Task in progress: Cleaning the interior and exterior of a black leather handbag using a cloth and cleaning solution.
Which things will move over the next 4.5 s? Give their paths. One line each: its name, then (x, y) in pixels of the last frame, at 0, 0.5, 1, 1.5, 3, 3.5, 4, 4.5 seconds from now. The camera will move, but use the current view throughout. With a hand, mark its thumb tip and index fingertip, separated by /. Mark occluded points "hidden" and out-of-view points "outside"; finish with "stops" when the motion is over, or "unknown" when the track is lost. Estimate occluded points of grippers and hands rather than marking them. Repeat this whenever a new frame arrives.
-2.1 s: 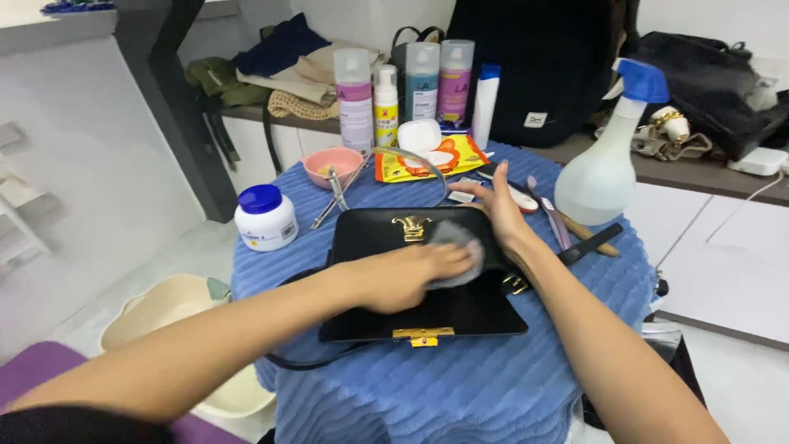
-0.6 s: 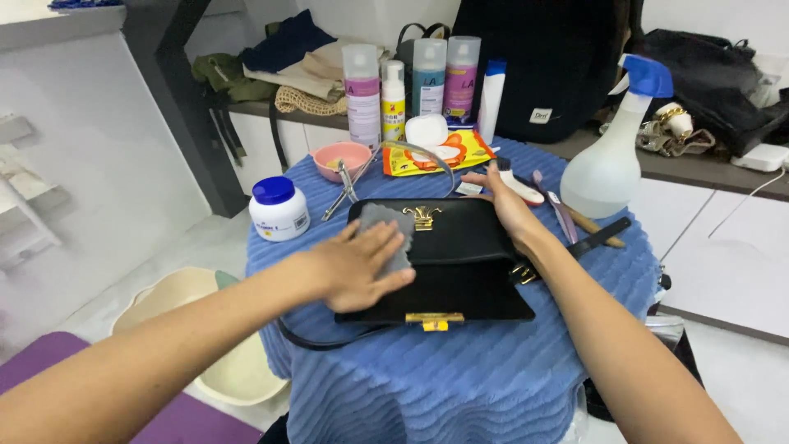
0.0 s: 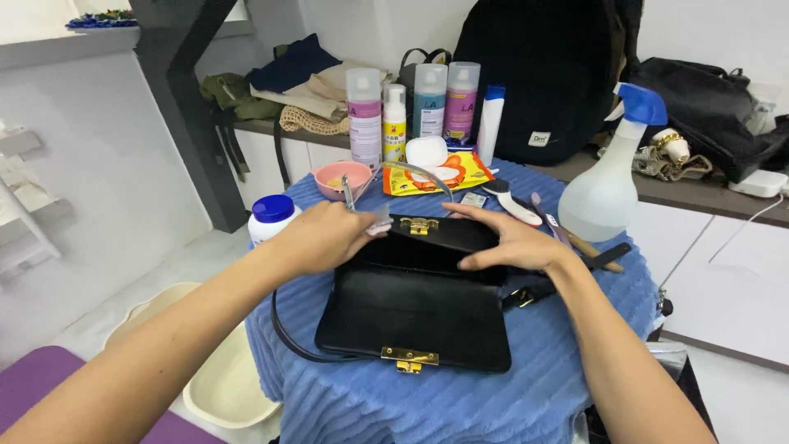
black leather handbag: (417, 281) (422, 277) (417, 279) (418, 281) (422, 280) (421, 280) (409, 274) (396, 271)
small grey cleaning cloth: (378, 224) (389, 257) (466, 275) (475, 272) (483, 274) stops
left hand: (374, 236)/(374, 226) (393, 273)/(384, 248) (504, 301)/(483, 273) (518, 293)/(493, 268) (516, 305)/(487, 267) (504, 296)/(494, 296) (516, 322)/(507, 287) (480, 287)/(473, 290)
right hand: (459, 274)/(444, 207) (458, 231)/(451, 198) (459, 243)/(444, 207) (463, 237)/(444, 209) (465, 232)/(445, 204) (465, 231)/(444, 200) (474, 224)/(448, 204) (457, 236)/(446, 203)

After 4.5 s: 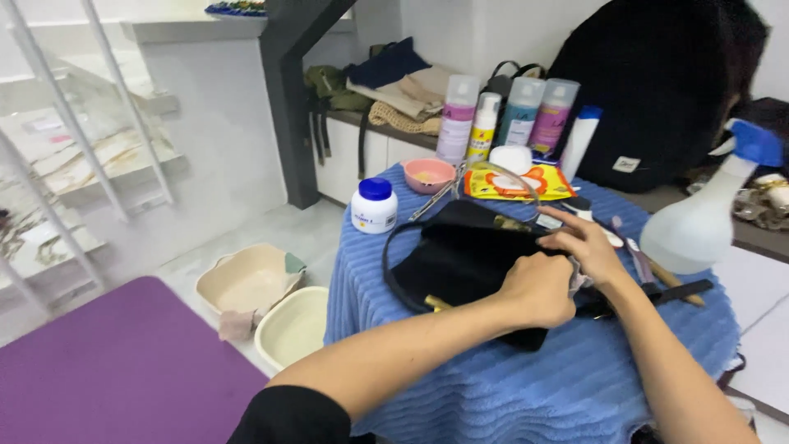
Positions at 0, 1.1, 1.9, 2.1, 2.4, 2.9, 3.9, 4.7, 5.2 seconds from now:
black leather handbag: (481, 261) (509, 278) (578, 239) (603, 194) (607, 212) (489, 213) (481, 237) (486, 243) (486, 251)
small grey cleaning cloth: (576, 276) (509, 265) (527, 216) (532, 202) (540, 180) (473, 245) (529, 303) (461, 253) (436, 264)
left hand: (566, 289)/(558, 290) (551, 292)/(498, 262) (642, 147)/(617, 179) (603, 107)/(604, 146) (537, 127)/(544, 158) (465, 259)/(470, 253) (512, 361)/(533, 313) (496, 299)/(466, 260) (438, 302)/(419, 262)
right hand: (544, 240)/(536, 209) (553, 257)/(544, 227) (568, 369)/(650, 275) (530, 301)/(622, 261) (674, 228)/(680, 230) (537, 192)/(527, 188) (525, 218)/(515, 220) (526, 216)/(518, 223) (517, 216)/(510, 223)

